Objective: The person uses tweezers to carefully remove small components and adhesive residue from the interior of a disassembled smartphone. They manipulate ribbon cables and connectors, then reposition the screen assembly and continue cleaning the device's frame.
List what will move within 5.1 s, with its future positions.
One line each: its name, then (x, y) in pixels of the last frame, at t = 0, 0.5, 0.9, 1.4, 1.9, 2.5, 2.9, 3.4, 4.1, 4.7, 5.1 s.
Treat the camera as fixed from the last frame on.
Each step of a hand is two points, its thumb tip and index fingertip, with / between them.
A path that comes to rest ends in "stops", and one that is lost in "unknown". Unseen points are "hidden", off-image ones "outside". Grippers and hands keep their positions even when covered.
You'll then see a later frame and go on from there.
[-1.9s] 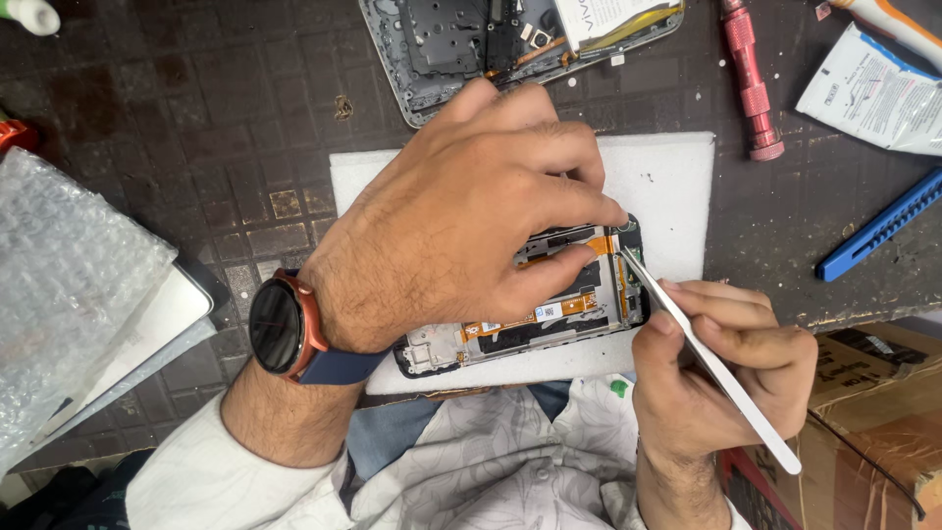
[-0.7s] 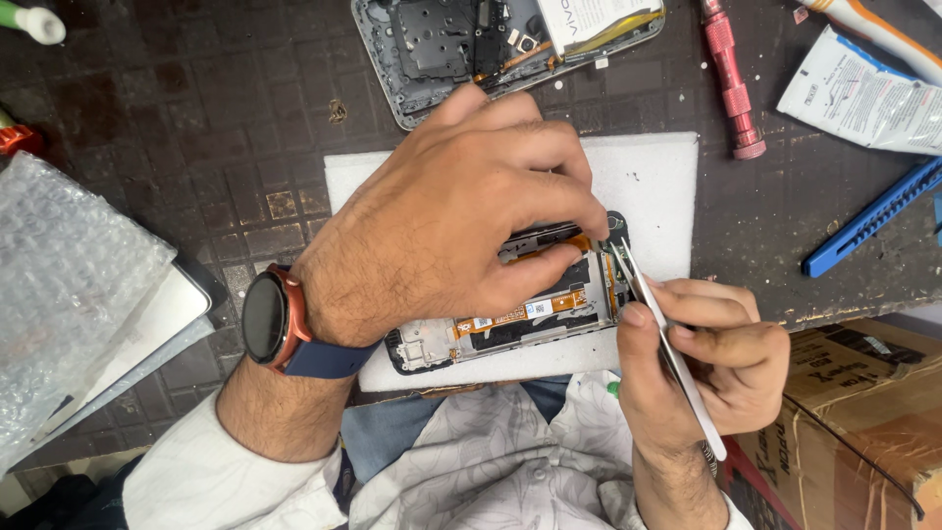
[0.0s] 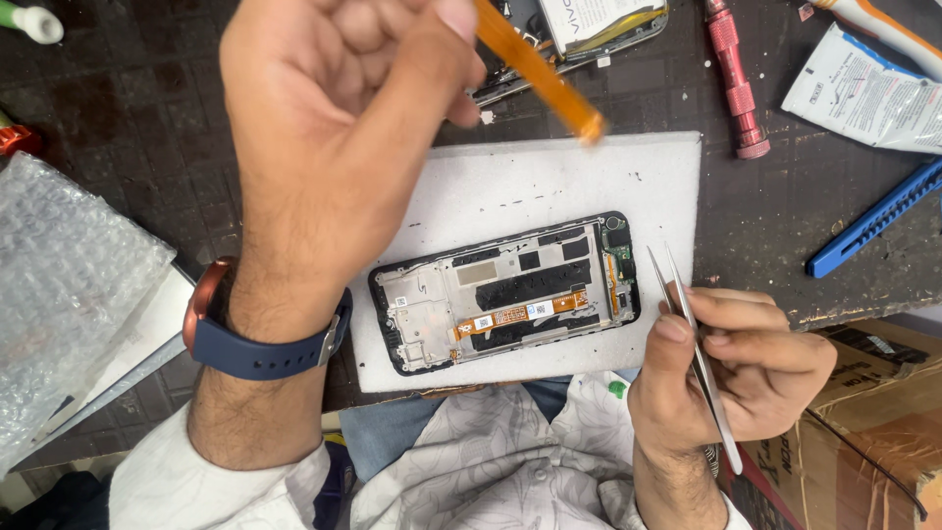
metal tweezers: (698, 353) (732, 353) (825, 264) (812, 256) (792, 260) (787, 265) (796, 261) (790, 260) stops
left hand: (456, 23)/(455, 19) (453, 35)/(412, 11) (508, 64)/(493, 44) (577, 221)/(563, 206) (571, 236)/(556, 213) (552, 247)/(564, 216) (418, 336)/(390, 285) (385, 287)/(387, 261) (401, 286)/(388, 261) (408, 279)/(402, 263) (474, 244)/(468, 229)
right hand: (675, 308)/(728, 341) (705, 328)/(738, 319) (819, 260)/(784, 256) (749, 254)/(765, 243) (722, 263)/(747, 248) (707, 260)/(741, 255) (715, 261)/(743, 253) (720, 257)/(748, 253) stops

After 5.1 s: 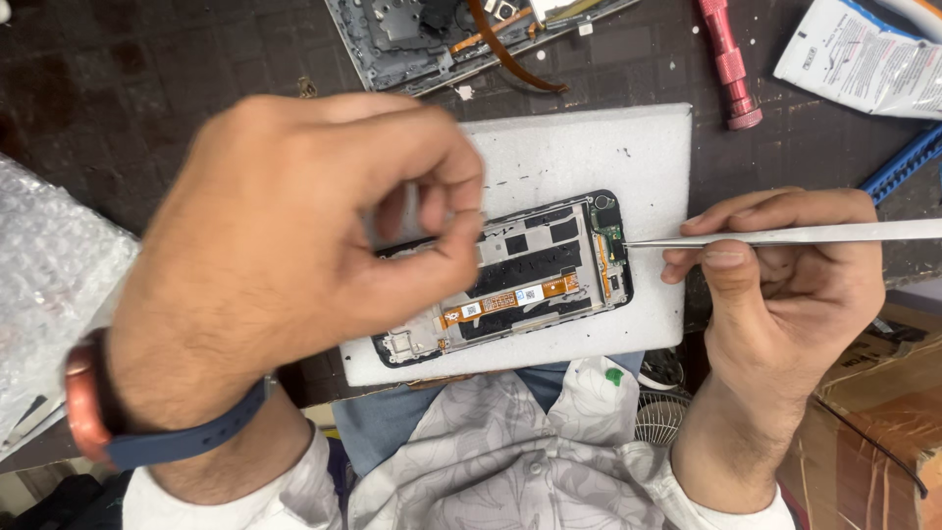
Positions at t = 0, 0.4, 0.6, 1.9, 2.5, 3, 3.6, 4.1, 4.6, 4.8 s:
metal tweezers: (787, 236) (794, 236) (797, 235) (836, 249) (840, 263) (829, 262) (713, 375) (663, 375) (661, 368) (655, 361)
left hand: (454, 225)/(447, 209) (597, 308)/(605, 276) (599, 426)/(631, 377) outside outside (378, 1)/(347, 18) (481, 66)/(461, 51) (553, 218)/(557, 202) (541, 204)/(550, 183) (537, 199)/(544, 178)
right hand: (720, 236)/(750, 225) (736, 235)/(759, 227) (758, 230)/(770, 226) (767, 230)/(775, 236) (884, 256)/(800, 245) (885, 270)/(818, 243) (713, 357)/(729, 346) (644, 351)/(683, 360) (643, 351)/(675, 357) (639, 337)/(665, 351)

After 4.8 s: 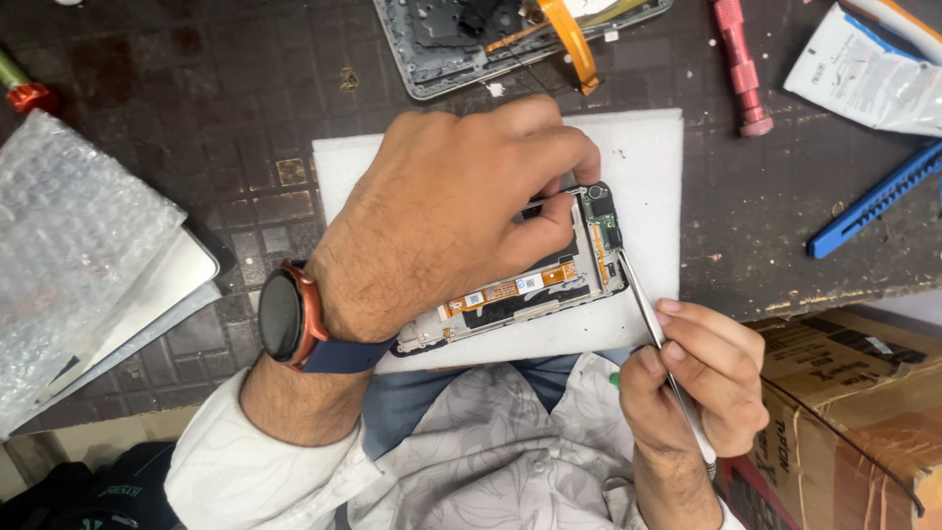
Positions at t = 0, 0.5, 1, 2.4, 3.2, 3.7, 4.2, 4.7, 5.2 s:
metal tweezers: (667, 361) (649, 349) (644, 349) (762, 373) (516, 239) (645, 142) (790, 188) (732, 205) (728, 209)
phone screen and frame assembly: (503, 283) (503, 283) (503, 283) (503, 283) (489, 273) (459, 124) (516, 145) (537, 166) (568, 184)
left hand: (561, 196)/(569, 176) (566, 203)/(581, 174) (565, 199)/(575, 174) (532, 170)/(556, 136) (268, 31)/outside (562, 345)/outside (569, 402)/(614, 28) (558, 375)/(623, 95) (560, 361)/(616, 125)
right hand: (652, 337)/(677, 352) (629, 342)/(656, 359) (624, 341)/(647, 360) (754, 377)/(764, 360) (518, 329)/(504, 188) (505, 275)/(615, 91) (707, 219)/(720, 152) (620, 224)/(671, 192) (592, 208)/(640, 191)

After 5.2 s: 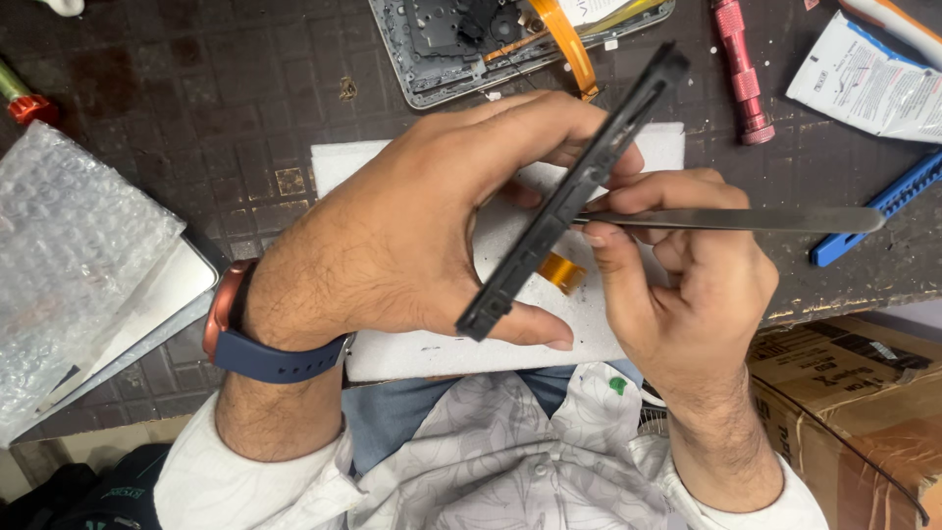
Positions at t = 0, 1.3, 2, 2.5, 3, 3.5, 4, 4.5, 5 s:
metal tweezers: (729, 219) (761, 150) (777, 258) (766, 316) (754, 374) (767, 336) (717, 237) (696, 231) (665, 232)
phone screen and frame assembly: (571, 194) (464, 131) (478, 152) (530, 168) (529, 165) (522, 143) (521, 144) (518, 141) (522, 152)
left hand: (563, 368)/(619, 137) (514, 235)/(571, 138) (474, 132)/(587, 139) (512, 46)/(615, 163) (504, 37)/(614, 148) (543, 62)/(607, 124) (516, 42)/(608, 131) (506, 38)/(604, 131) (521, 85)/(610, 132)
right hand: (595, 217)/(642, 201) (656, 163)/(661, 154) (710, 256)/(719, 226) (682, 310)/(714, 271) (649, 321)/(705, 302) (644, 259)/(694, 270) (665, 238)/(669, 239) (664, 234)/(665, 232) (653, 233)/(648, 233)

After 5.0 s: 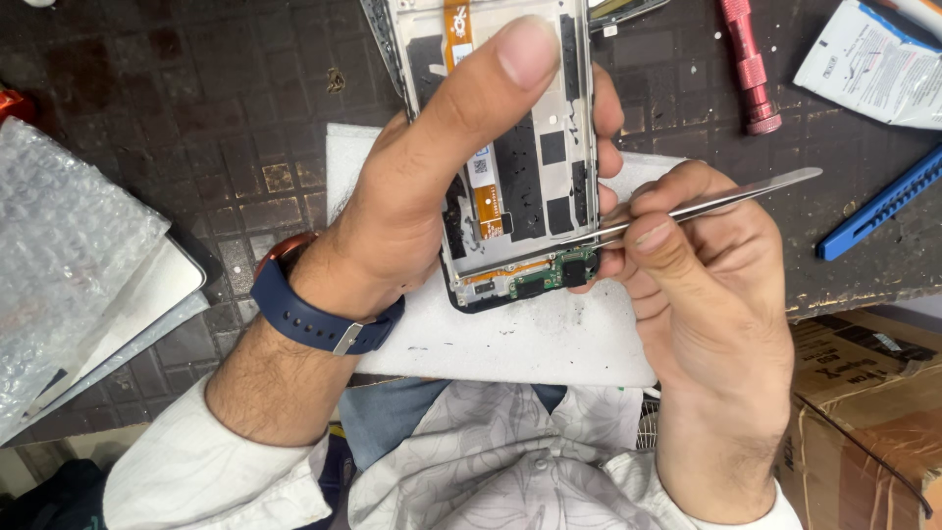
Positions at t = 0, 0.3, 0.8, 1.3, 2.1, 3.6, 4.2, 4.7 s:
metal tweezers: (662, 219) (654, 220) (696, 243) (698, 236) (744, 337) (696, 366) (709, 346) (783, 253)
phone screen and frame assembly: (508, 132) (505, 130) (509, 143) (512, 149) (505, 142) (511, 153) (497, 135) (494, 115)
left hand: (504, 59)/(604, 114) (474, 51)/(590, 127) (472, 22)/(598, 146) (482, 31)/(593, 152) (472, 31)/(577, 120) (504, 86)/(582, 128) (524, 126)/(579, 121) (559, 191)/(595, 122)
right hand: (650, 221)/(645, 221) (657, 218)/(648, 223) (643, 259)/(647, 252) (649, 259)/(660, 253) (677, 306)/(712, 287) (620, 330)/(710, 312) (648, 307)/(703, 296) (786, 264)/(749, 252)

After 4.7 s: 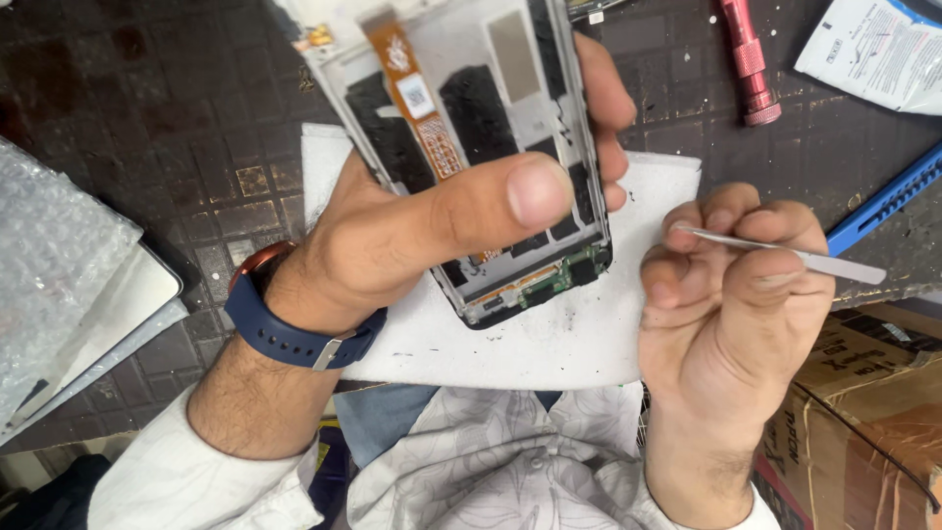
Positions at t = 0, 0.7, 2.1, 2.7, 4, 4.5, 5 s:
metal tweezers: (780, 255) (750, 263) (748, 213) (772, 249) (731, 188) (776, 141) hidden
phone screen and frame assembly: (464, 125) (471, 132) (457, 163) (658, 179) (532, 132) (403, 89) (408, 58)
small green circuit board: (561, 278) (561, 278) hidden hidden (534, 227) (588, 193) hidden
left hand: (531, 207)/(575, 127) (523, 197)/(576, 143) (548, 378)/(610, 163) (597, 399)/(612, 175) (589, 299)/(601, 123) (394, 145)/(528, 75) (270, 127)/(551, 91)
right hand: (783, 266)/(746, 253) (671, 254)/(680, 250) (717, 224)/(683, 220) (587, 246)/(644, 186) (608, 213)/(622, 217) (746, 133)/(712, 141) outside

